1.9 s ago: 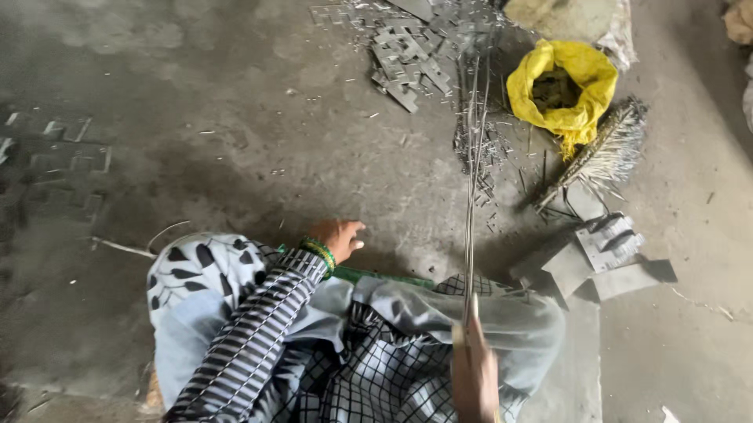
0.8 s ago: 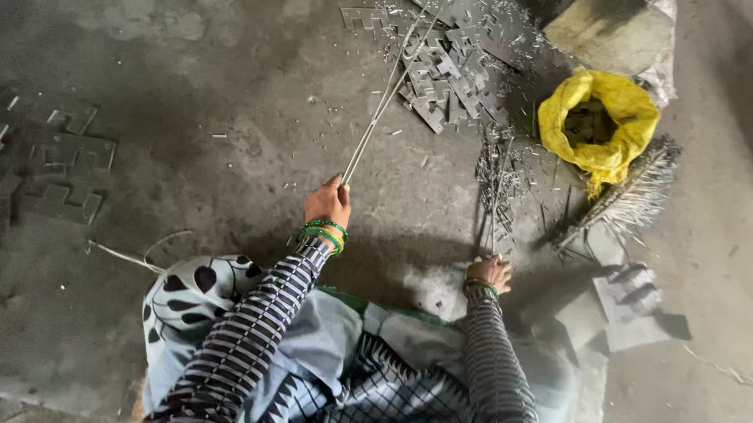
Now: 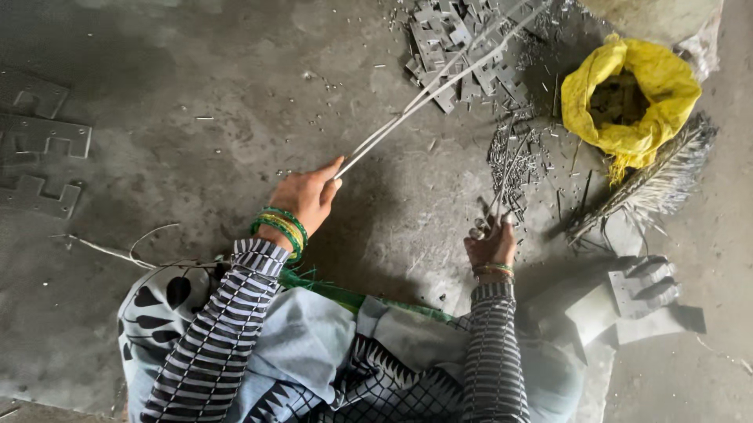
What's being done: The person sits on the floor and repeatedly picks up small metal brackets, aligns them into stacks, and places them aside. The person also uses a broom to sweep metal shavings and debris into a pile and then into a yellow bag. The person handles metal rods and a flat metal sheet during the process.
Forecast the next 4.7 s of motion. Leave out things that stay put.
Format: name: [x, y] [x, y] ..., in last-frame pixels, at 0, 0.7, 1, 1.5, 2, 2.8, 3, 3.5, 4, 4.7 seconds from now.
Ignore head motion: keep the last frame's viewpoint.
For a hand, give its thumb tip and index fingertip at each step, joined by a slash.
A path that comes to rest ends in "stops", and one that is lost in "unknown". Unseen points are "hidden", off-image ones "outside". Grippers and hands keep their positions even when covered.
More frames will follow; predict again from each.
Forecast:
long looped wire rod with hook: [408, 112] [317, 98] [328, 94] stops
short V-shaped wire tongs: [506, 182] [514, 169] [519, 107] outside [455, 107] [487, 80] [488, 6] [450, 113] [434, 120] [489, 182]
pile of notched metal brackets: [459, 53] [459, 53] [459, 53] [459, 53] [452, 75] [448, 101] [437, 119] [440, 118] [412, 182] [411, 190]
left hand: [338, 181]/[342, 157] [305, 156]/[285, 123] [349, 194]/[345, 171] [342, 206]/[335, 184] [342, 206]/[337, 182] [347, 204]/[340, 182] [344, 205]/[338, 183] [341, 206]/[334, 187] [341, 205]/[330, 186] [340, 196]/[331, 180]
right hand: [505, 223]/[488, 215] [496, 219]/[487, 210] [484, 183]/[486, 173] [498, 11]/[498, 11] [444, 174]/[453, 160] [464, 150]/[479, 124] [477, 84]/[488, 63] [445, 171]/[447, 157] [436, 209]/[442, 184] [478, 243]/[484, 221]

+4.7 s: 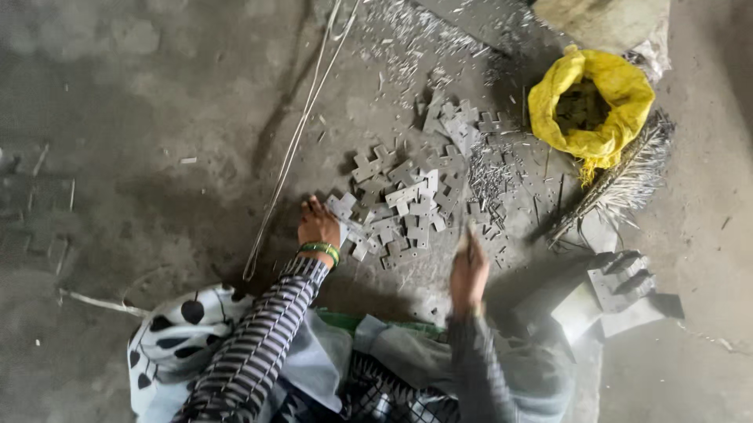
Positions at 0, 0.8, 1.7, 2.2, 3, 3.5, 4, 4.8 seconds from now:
short V-shaped wire tongs: [468, 188] [496, 264] stops
palm-frond hand broom: [621, 179] [621, 179] [641, 172] [670, 89] [500, 22] [532, 50] [549, 21] outside
left hand: [330, 216]/[319, 201] [338, 247]/[333, 206] [330, 249]/[324, 208] [320, 228]/[317, 205] [316, 227]/[314, 210] [316, 224]/[312, 210] [320, 220]/[315, 206] [330, 227]/[326, 212]
right hand: [465, 246]/[468, 225] [461, 308]/[468, 292] [572, 226]/[578, 231] [600, 177]/[621, 161] [521, 130]/[524, 114] [534, 152]/[535, 141] [550, 114]/[557, 98] [574, 98]/[575, 82]

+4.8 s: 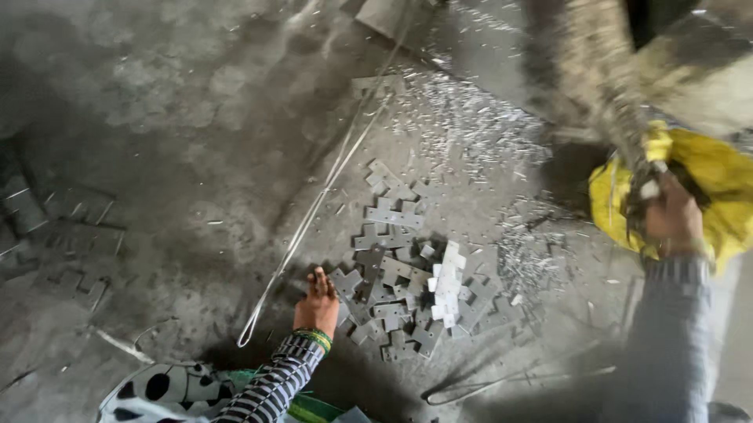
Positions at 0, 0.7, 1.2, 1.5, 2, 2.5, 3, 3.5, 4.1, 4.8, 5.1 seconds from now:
long looped wire rod with hook: [326, 190] [326, 190] [326, 190] [326, 190] [340, 175] [333, 174] [284, 148] [268, 141] [302, 139] [292, 136] [292, 136]
palm-frond hand broom: [600, 71] [484, 76] [473, 58] [479, 117] [531, 216] [555, 289] [416, 167] [437, 178] [498, 197] [378, 300] [356, 167]
flat notched metal bracket: [376, 87] [376, 87] [376, 87] [376, 87] hidden hidden hidden [371, 94] [392, 122] stops
left hand: [325, 294]/[326, 277] [329, 289]/[328, 271] [330, 287]/[329, 269] [331, 281]/[331, 264] [320, 288]/[317, 266] [280, 258]/[272, 250] [226, 215]/[222, 208] [225, 214]/[223, 201] [250, 215]/[253, 200] [441, 284]/[424, 249] [314, 227]/[302, 187]
right hand: [644, 191]/[647, 171] [582, 181]/[575, 157] [543, 163]/[544, 143] [603, 219]/[603, 196] [561, 312]/[566, 285] [574, 339]/[571, 318] [591, 259]/[575, 234] [632, 273]/[603, 241] [698, 332]/[679, 288] [446, 355]/[461, 331] [435, 393]/[449, 359]

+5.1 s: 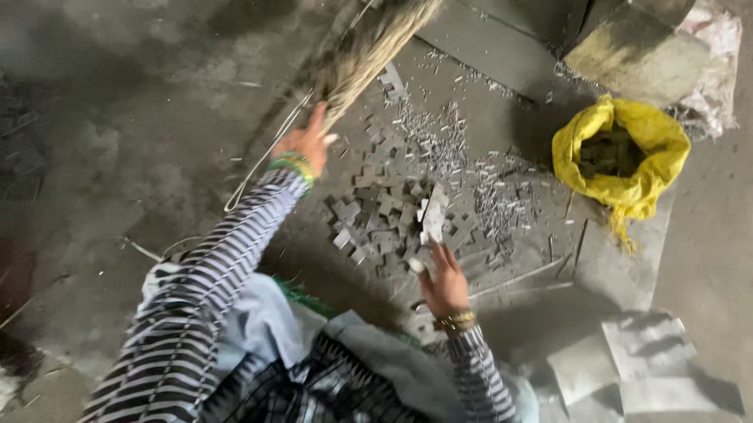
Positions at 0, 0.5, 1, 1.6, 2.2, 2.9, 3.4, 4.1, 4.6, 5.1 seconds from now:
palm-frond hand broom: [371, 53] [421, 89] [466, 78] [531, 58] [563, 84] [529, 145] [486, 120] [401, 122] [462, 133] [566, 184]
left hand: [327, 144]/[319, 109] [370, 155]/[370, 136] [400, 124]/[406, 101] [468, 119]/[483, 102] [461, 96]/[466, 86] [421, 147]/[431, 134] [404, 161]/[401, 147] [346, 186]/[342, 177] [391, 219]/[373, 183] [400, 278]/[414, 248]
right hand: [426, 266]/[436, 235] [433, 248]/[433, 228] [433, 241]/[434, 222] [428, 246]/[429, 224] [435, 247]/[436, 228] [439, 254]/[441, 234] [432, 254]/[433, 235] [434, 259]/[434, 240] [433, 251]/[434, 237] [547, 236]/[537, 233]

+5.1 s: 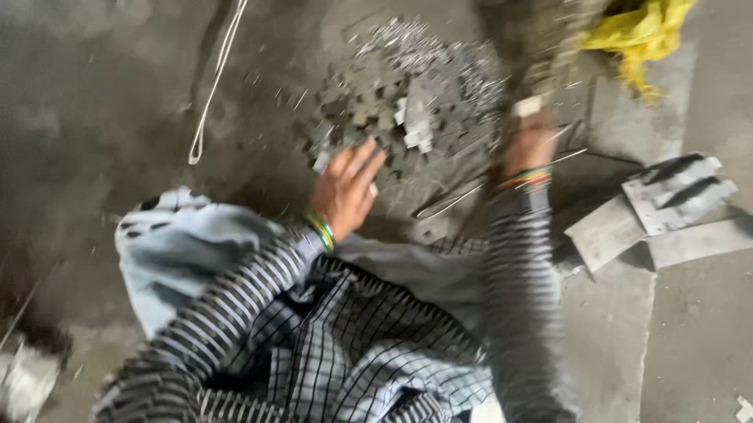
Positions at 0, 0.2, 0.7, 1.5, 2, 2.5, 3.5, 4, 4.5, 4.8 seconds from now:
palm-frond hand broom: [544, 41] [640, 24] [585, 32] [585, 32] [661, 26] outside stops
small stack of notched metal brackets: hidden hidden hidden [310, 131] [300, 135] [306, 128] [327, 131] [311, 133] [319, 136] [321, 133]
left hand: [371, 189]/[378, 154] [305, 143]/[308, 128] [273, 120]/[276, 112] [305, 109]/[328, 111] [304, 116]/[313, 110] [305, 106]/[320, 104] [321, 114]/[340, 123] [309, 112]/[330, 119] [317, 117]/[336, 127] [316, 109]/[338, 125]
right hand: [538, 115]/[528, 114] [634, 96]/[633, 102] [378, 103]/[386, 90] [460, 126]/[495, 110] [639, 132]/[650, 135] [486, 113]/[511, 106] [440, 142]/[455, 129] [412, 111]/[424, 89] [419, 150]/[434, 131] [428, 116]/[432, 102]

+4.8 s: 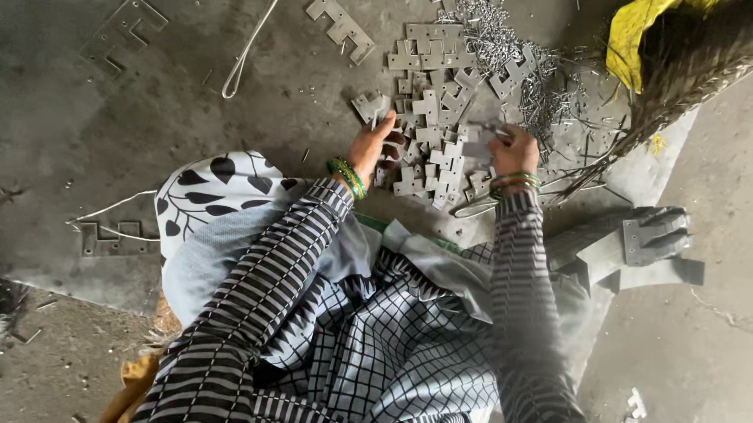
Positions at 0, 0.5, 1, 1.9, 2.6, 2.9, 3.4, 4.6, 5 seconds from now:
small stack of notched metal brackets: [384, 135] [378, 133] [378, 146] [372, 124] [376, 138] [385, 137] [388, 143] [384, 125] [378, 133]
left hand: [391, 110]/[399, 129] [388, 104]/[399, 127] [380, 104]/[398, 131] [376, 99]/[395, 118] [372, 98]/[394, 123] [377, 100]/[392, 113] [389, 110]/[404, 134] [398, 106]/[402, 120] [381, 101]/[401, 116]
right hand: [490, 142]/[494, 128] [454, 153]/[472, 147] [431, 177]/[450, 167] [429, 130]/[441, 110] [417, 176]/[414, 161] [445, 142]/[443, 130] [470, 141]/[476, 136] [459, 166]/[465, 158] [449, 153]/[476, 146]

